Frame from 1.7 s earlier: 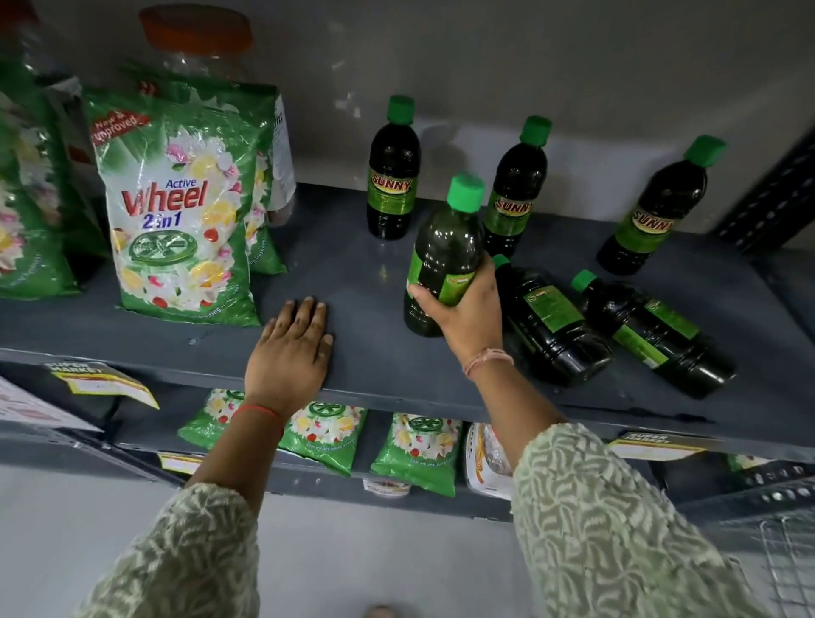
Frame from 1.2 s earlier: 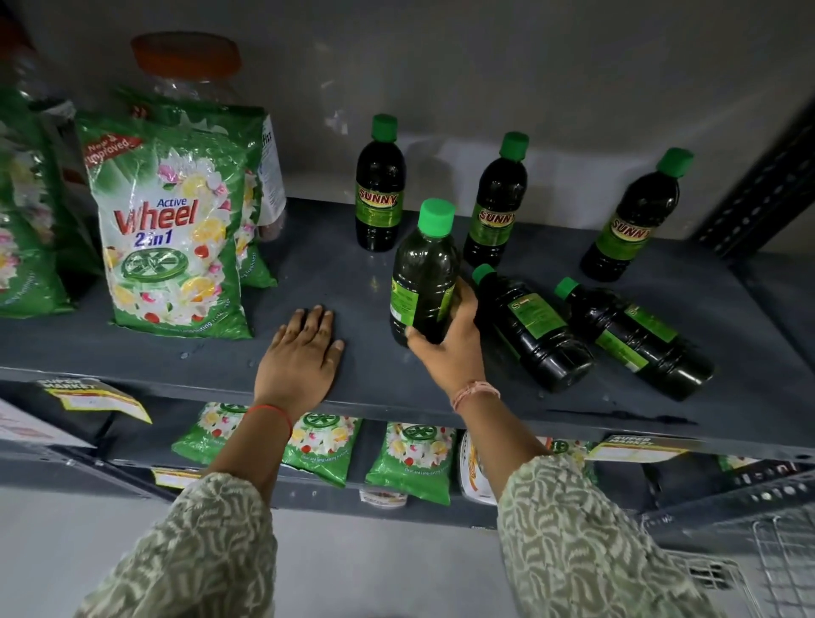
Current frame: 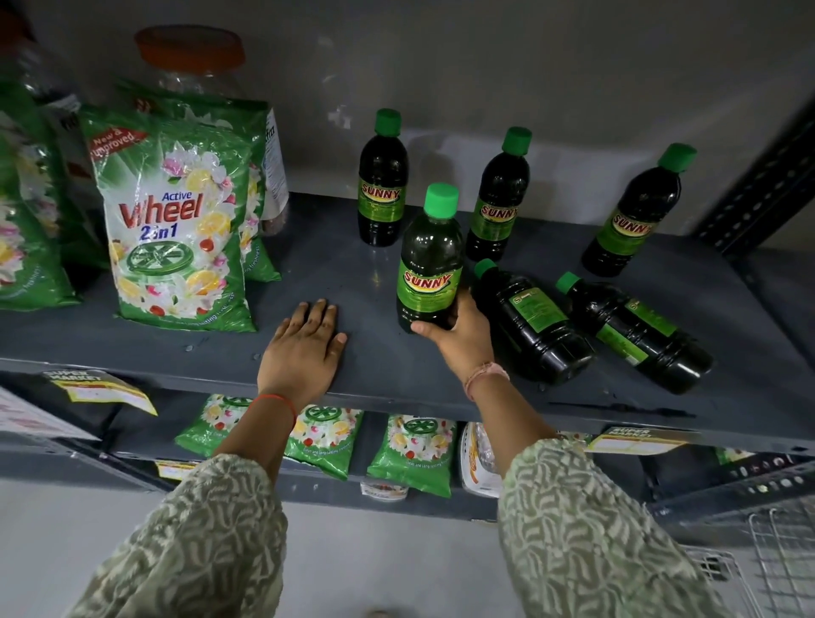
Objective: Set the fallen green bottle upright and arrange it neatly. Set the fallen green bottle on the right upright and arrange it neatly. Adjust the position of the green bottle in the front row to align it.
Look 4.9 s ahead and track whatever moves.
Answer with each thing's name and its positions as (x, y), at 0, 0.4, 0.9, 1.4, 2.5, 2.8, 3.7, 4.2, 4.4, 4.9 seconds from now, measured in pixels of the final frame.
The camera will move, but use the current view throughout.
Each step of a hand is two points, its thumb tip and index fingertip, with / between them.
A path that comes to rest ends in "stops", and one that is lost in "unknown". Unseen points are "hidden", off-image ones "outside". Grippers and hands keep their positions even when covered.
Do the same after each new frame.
dark Sunny bottle with green cap: (430, 264) (433, 312) (430, 318) stops
dark Sunny bottle with green cap: (534, 321) (534, 321) (524, 320) (525, 272) (520, 273) (519, 285) (530, 327) (520, 327) stops
dark Sunny bottle with green cap: (634, 331) (634, 331) (634, 331) (634, 331) (634, 331) (634, 331) (634, 331) (622, 321) (628, 279) (630, 285)
left hand: (339, 331)/(330, 300) (341, 332)/(330, 301) (369, 327)/(358, 297) (367, 330)/(360, 298) (368, 330)/(360, 298) (368, 328)/(359, 296) (370, 336)/(362, 305) (365, 345)/(358, 317) (370, 340)/(360, 310) (372, 347)/(357, 315)
right hand: (411, 325)/(436, 296) (416, 382)/(439, 342) (495, 333)/(524, 330) (487, 318)/(544, 286) (471, 327)/(538, 293) (506, 343)/(522, 298) (509, 394)/(541, 338) (596, 351)/(635, 304) (592, 298)/(652, 280) (594, 316)/(648, 288)

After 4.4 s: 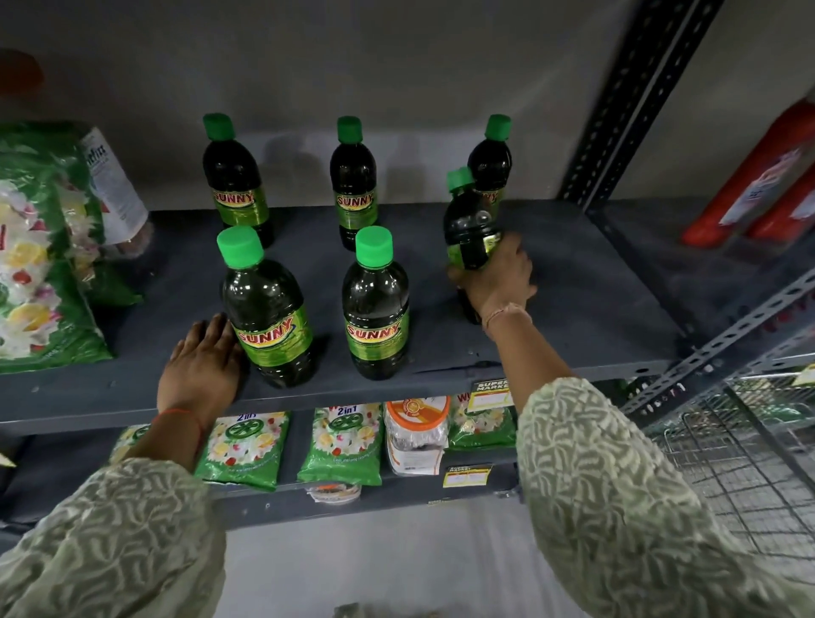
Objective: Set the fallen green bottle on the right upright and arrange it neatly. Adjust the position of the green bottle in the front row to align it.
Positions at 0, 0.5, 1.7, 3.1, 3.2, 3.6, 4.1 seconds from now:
dark Sunny bottle with green cap: (472, 246) (473, 251) (474, 252) (487, 295) (509, 294) (539, 295) (543, 295)
left hand: (238, 346)/(232, 319) (240, 352)/(231, 324) (236, 350)/(232, 325) (401, 366)/(366, 337) (403, 363)/(369, 336) (408, 363)/(376, 335) (327, 365)/(259, 332)
right hand: (445, 269)/(496, 244) (446, 285)/(494, 252) (435, 312)/(493, 278) (456, 357)/(496, 325) (475, 354)/(514, 325) (497, 355)/(549, 319) (358, 374)/(403, 313)

